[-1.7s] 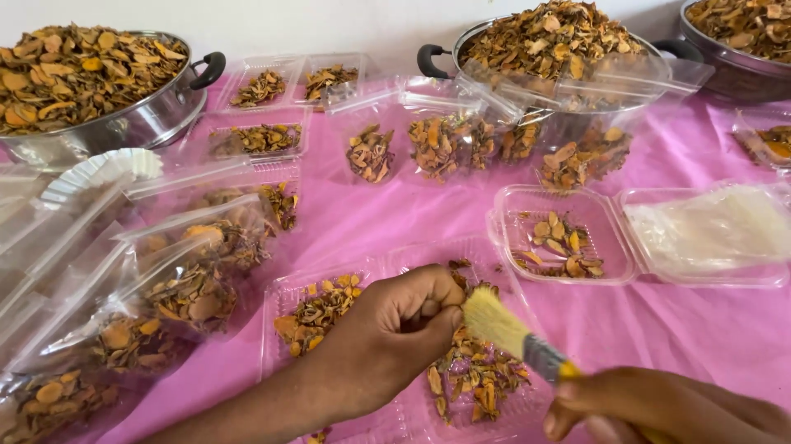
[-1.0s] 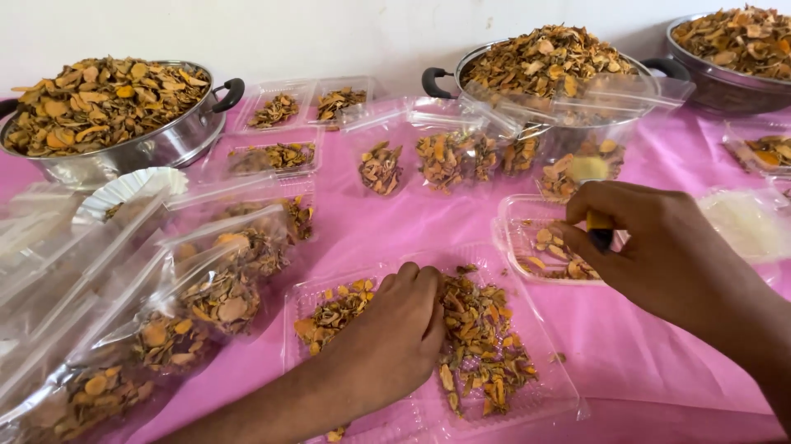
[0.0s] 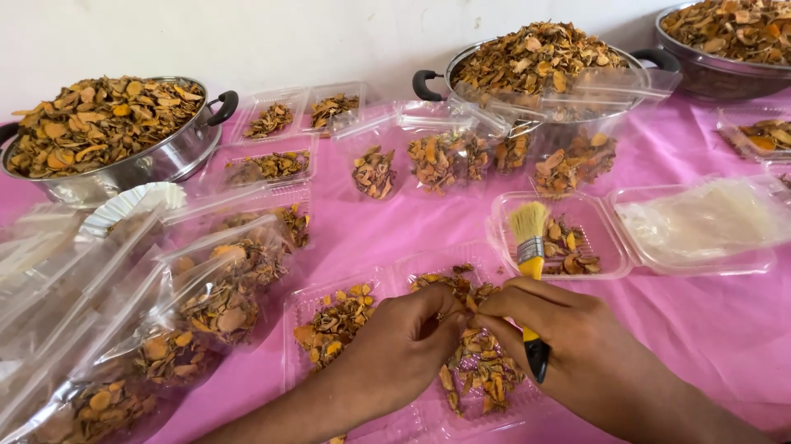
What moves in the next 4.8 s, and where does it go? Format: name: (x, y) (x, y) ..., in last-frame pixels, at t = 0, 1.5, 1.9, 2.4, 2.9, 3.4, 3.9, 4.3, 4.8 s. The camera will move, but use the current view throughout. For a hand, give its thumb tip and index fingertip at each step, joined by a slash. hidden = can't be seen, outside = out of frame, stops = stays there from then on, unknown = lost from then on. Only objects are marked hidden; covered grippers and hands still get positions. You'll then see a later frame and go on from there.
yellow-handled paintbrush: (531, 271) (578, 345) (515, 369) (520, 363) (487, 299) (494, 321) (500, 322) (502, 321) (493, 318)
thin dried turmeric slice: (467, 317) (449, 297) (446, 300) (440, 290) (458, 316) (471, 336) (474, 340) (478, 338) (467, 329)
left hand: (462, 319)/(454, 343) (440, 314)/(422, 325) (437, 316)/(426, 326) (436, 312)/(423, 320) (452, 326)/(448, 341) (468, 350)/(473, 333) (466, 352)/(467, 354) (464, 345)/(467, 345) (462, 367)/(444, 364)
right hand: (483, 328)/(477, 325) (577, 365)/(549, 400) (529, 390)/(506, 400) (560, 389)/(530, 389) (468, 344)/(467, 323) (480, 354)/(483, 331) (482, 338)/(484, 349) (486, 326)/(485, 335) (475, 322)/(478, 337)

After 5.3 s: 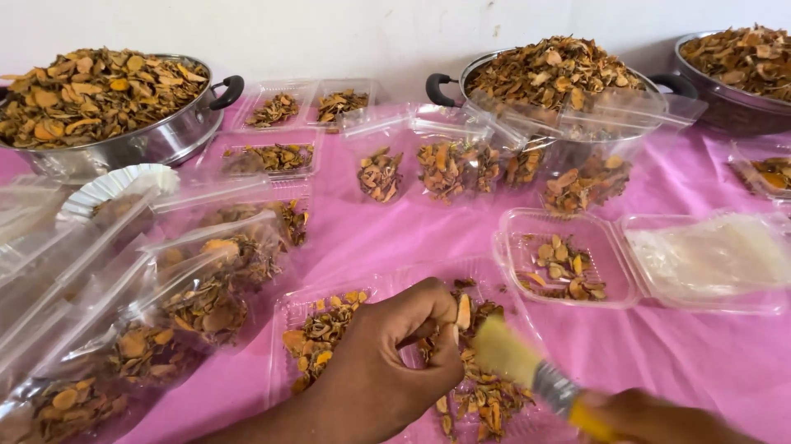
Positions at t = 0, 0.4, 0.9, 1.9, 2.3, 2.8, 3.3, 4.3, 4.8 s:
yellow-handled paintbrush: (576, 407) (578, 331) (594, 232) (495, 280) (504, 273) (603, 326) (520, 391) (609, 338) (563, 322)
small dried turmeric sliver: hidden hidden hidden (457, 304) (462, 307) (447, 305) (442, 303) (469, 321) (451, 299)
left hand: (451, 352)/(439, 358) (450, 351)/(441, 355) (465, 340)/(463, 344) (451, 313)/(449, 327) (451, 311)/(453, 329) (439, 311)/(427, 329) (446, 317)/(435, 330) (458, 331)/(431, 353) (453, 322)/(439, 347)
right hand: (597, 404)/(597, 430) (592, 400)/(545, 336) (573, 277)/(567, 267) (463, 312)/(458, 305) (467, 309)/(473, 311) (640, 371)/(583, 351) (550, 412)/(523, 369) (579, 385)/(558, 340) unknown

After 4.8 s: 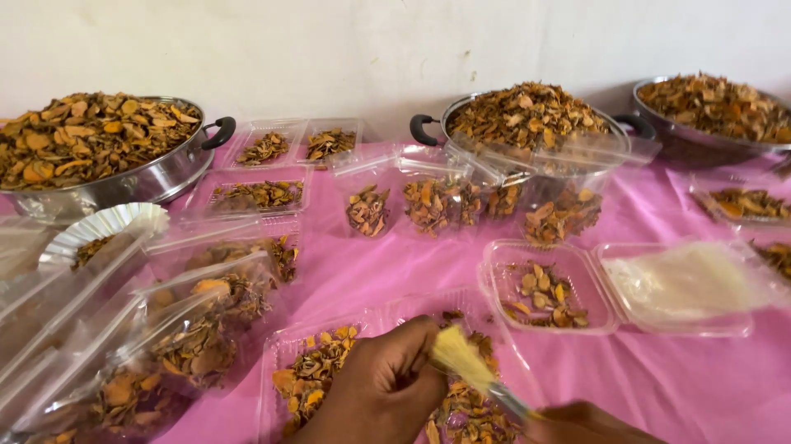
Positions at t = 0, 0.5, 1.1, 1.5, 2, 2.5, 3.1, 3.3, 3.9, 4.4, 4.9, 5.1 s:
yellow-handled paintbrush: (551, 358) (511, 344) (565, 278) (432, 303) (465, 291) (487, 298) (486, 314) (481, 316) (590, 423) (524, 411) (519, 342) (484, 344)
small dried turmeric sliver: (442, 338) (473, 370) hidden hidden hidden hidden hidden hidden hidden hidden hidden hidden
oval orange turmeric slice: hidden hidden hidden hidden (437, 344) (455, 342) (457, 352) (454, 354) (455, 347) (446, 336) (448, 334) (459, 345)
left hand: (445, 361)/(432, 387) (464, 377)/(467, 381) (393, 370)/(412, 367) (408, 369)/(407, 357) (415, 356)/(419, 366) (438, 352)/(433, 367) (436, 369)/(420, 386) (440, 373)/(419, 389) (440, 377)/(417, 390) (438, 370)/(437, 386) (436, 356)/(410, 372) (459, 376)/(445, 398)

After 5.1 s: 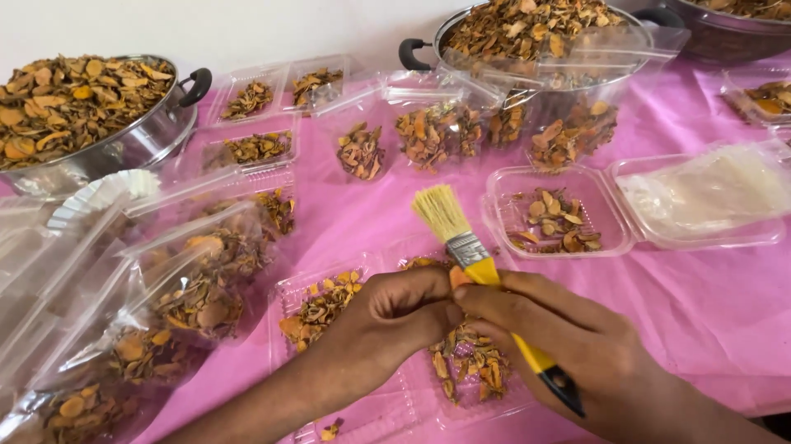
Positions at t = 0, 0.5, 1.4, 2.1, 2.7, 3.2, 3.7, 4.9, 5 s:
yellow-handled paintbrush: (484, 275) (506, 290) (552, 337) (588, 240) (623, 133) hidden hidden (506, 247) (505, 250)
oval orange turmeric slice: (459, 279) (474, 302) (454, 256) (462, 261) (545, 190) hidden hidden hidden hidden
left hand: (461, 310)/(448, 333) (466, 317)/(465, 322) (447, 280)/(429, 299) (450, 282)/(432, 302) (432, 317)/(430, 331) (433, 294)/(427, 311) (435, 292)/(425, 312) (444, 300)/(433, 319) (448, 299)/(439, 313)
right hand: (476, 333)/(464, 296) (493, 302)/(478, 290) (586, 334)/(552, 360) (587, 280)/(551, 250) (603, 147)/(582, 150) unknown

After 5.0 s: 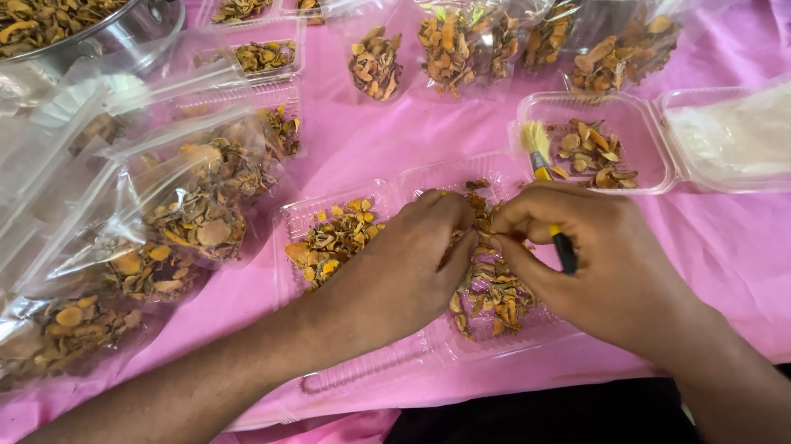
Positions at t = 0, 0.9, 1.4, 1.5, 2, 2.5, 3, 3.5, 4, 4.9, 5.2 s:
yellow-handled paintbrush: (545, 183) (546, 181) (563, 179) (567, 179) (589, 187) (582, 290) (564, 196) (554, 244) (728, 231) (652, 237) (561, 170)
small brown turmeric slice: (483, 229) (491, 228) (495, 227) (499, 225) (497, 218) (485, 212) (495, 212) (518, 242) (506, 195) (505, 191) (522, 210)
left hand: (472, 235)/(460, 250) (461, 229)/(450, 245) (484, 233)/(469, 251) (496, 241)/(481, 253) (483, 240)/(472, 253) (473, 228)/(458, 246) (485, 228)/(474, 248) (513, 253)/(511, 242) (493, 224)/(475, 243) (491, 218)/(482, 239) (505, 232)/(511, 241)
right hand: (501, 245)/(496, 244) (492, 256)/(492, 243) (511, 234)/(501, 225) (514, 226)/(509, 225) (580, 207)/(536, 193) (649, 357)/(614, 288) (537, 251)/(539, 224) (533, 267)/(539, 242) (779, 259)/(718, 235) (699, 249)/(665, 222) (534, 221)/(525, 194)

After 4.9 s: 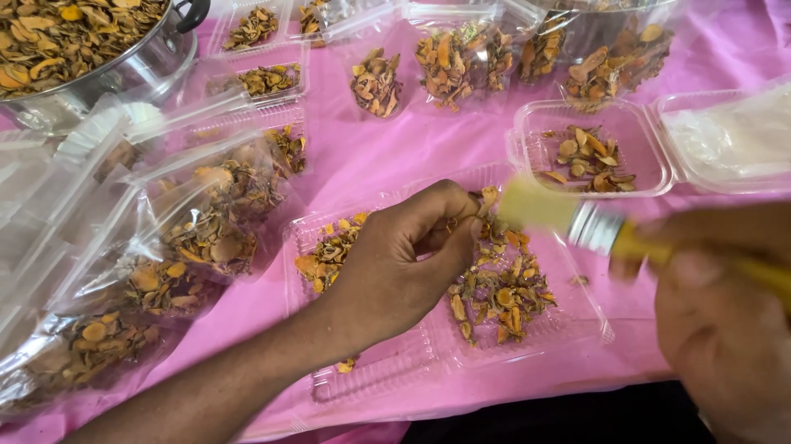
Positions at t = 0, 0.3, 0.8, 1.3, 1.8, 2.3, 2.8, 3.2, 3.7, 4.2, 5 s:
yellow-handled paintbrush: (633, 242) (538, 180) (694, 56) (518, 244) (521, 251) (587, 291) (597, 276) (568, 231) (531, 249) (549, 255) (603, 275)
small brown turmeric slice: (487, 201) (503, 220) hidden hidden hidden hidden hidden hidden hidden hidden hidden
small dried turmeric chip: hidden hidden hidden hidden (499, 272) (476, 244) (482, 232) (488, 240) (504, 265) (514, 271) (482, 244)
left hand: (475, 228)/(467, 249) (488, 241)/(495, 249) (467, 248)/(457, 263) (479, 259)/(466, 273) (500, 269)/(486, 286) (476, 245)/(468, 266) (476, 233)/(463, 257) (485, 241)/(471, 266) (501, 261)/(493, 270) (492, 291)/(479, 296) (472, 244)/(463, 264)
right hand: (677, 252)/(644, 227) (514, 230)/(505, 204) (656, 61)/(623, 48) (517, 308)/(517, 318) (509, 298)/(498, 281) (618, 305)/(582, 290) (617, 288)/(588, 279) (574, 276)/(554, 246) (512, 281)/(508, 260) (531, 273)/(518, 253) (629, 277)/(586, 265)

